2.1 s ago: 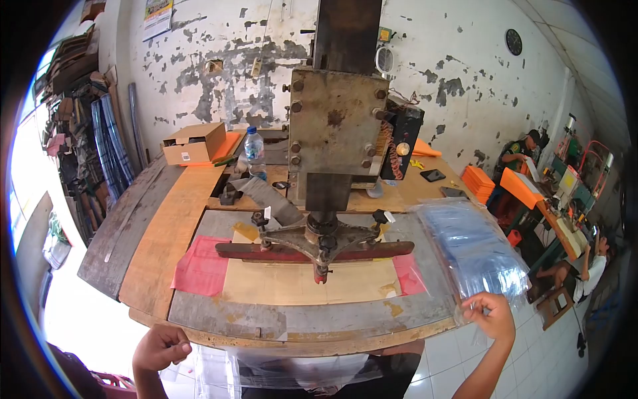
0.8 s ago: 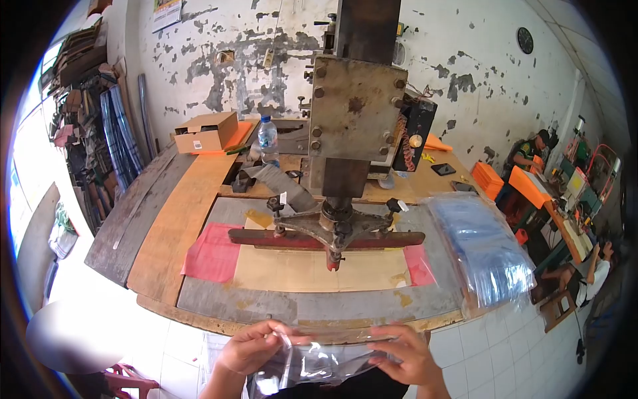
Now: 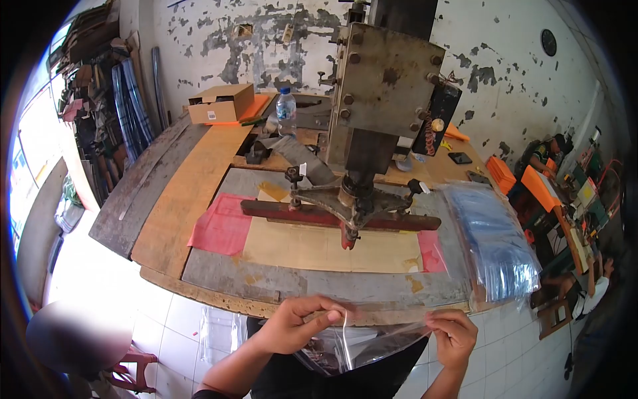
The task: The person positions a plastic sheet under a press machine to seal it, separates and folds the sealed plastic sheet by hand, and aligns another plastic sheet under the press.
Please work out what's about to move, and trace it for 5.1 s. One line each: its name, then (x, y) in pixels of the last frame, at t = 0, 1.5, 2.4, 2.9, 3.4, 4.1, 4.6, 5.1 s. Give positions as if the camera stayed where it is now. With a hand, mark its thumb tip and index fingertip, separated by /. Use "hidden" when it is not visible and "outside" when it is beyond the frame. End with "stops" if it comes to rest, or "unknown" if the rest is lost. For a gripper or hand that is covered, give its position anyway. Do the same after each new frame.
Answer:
clear plastic sheet: (374, 337) (390, 329) (347, 337) (351, 337) (330, 355) (284, 354) (286, 382) (344, 330)
left hand: (335, 316)/(344, 314) (344, 329)/(355, 307) (312, 317)/(320, 315) (318, 324)/(315, 315) (295, 349)/(289, 347) outside outside/(253, 327) (284, 320)/(283, 308)
right hand: (428, 325)/(430, 321) (450, 318)/(449, 321) (370, 344)/(373, 321) (386, 325)/(386, 320) (376, 335)/(380, 319) outside/(253, 364) outside (413, 294)/(410, 284)

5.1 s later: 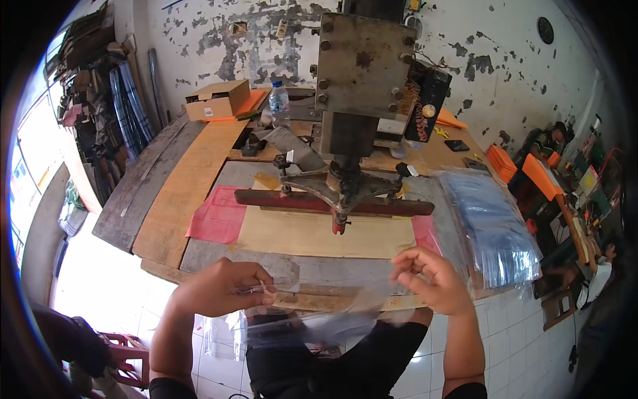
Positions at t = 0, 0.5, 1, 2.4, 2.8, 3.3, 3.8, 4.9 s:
clear plastic sheet: (329, 311) (325, 289) (311, 267) (329, 262) (331, 259) (333, 258) (333, 258) (332, 251)
left hand: (270, 300)/(270, 290) (250, 265)/(251, 265) (234, 228)/(234, 224) (290, 250)/(291, 225) (292, 251)/(294, 228) (294, 251)/(295, 228) (294, 251)/(295, 227) (294, 245)/(295, 222)
right hand: (399, 276)/(396, 266) (404, 257)/(399, 253) (392, 235)/(389, 232) (414, 239)/(413, 224) (369, 256)/(375, 235) (372, 261)/(380, 236) (370, 262)/(384, 234) (370, 252)/(382, 226)

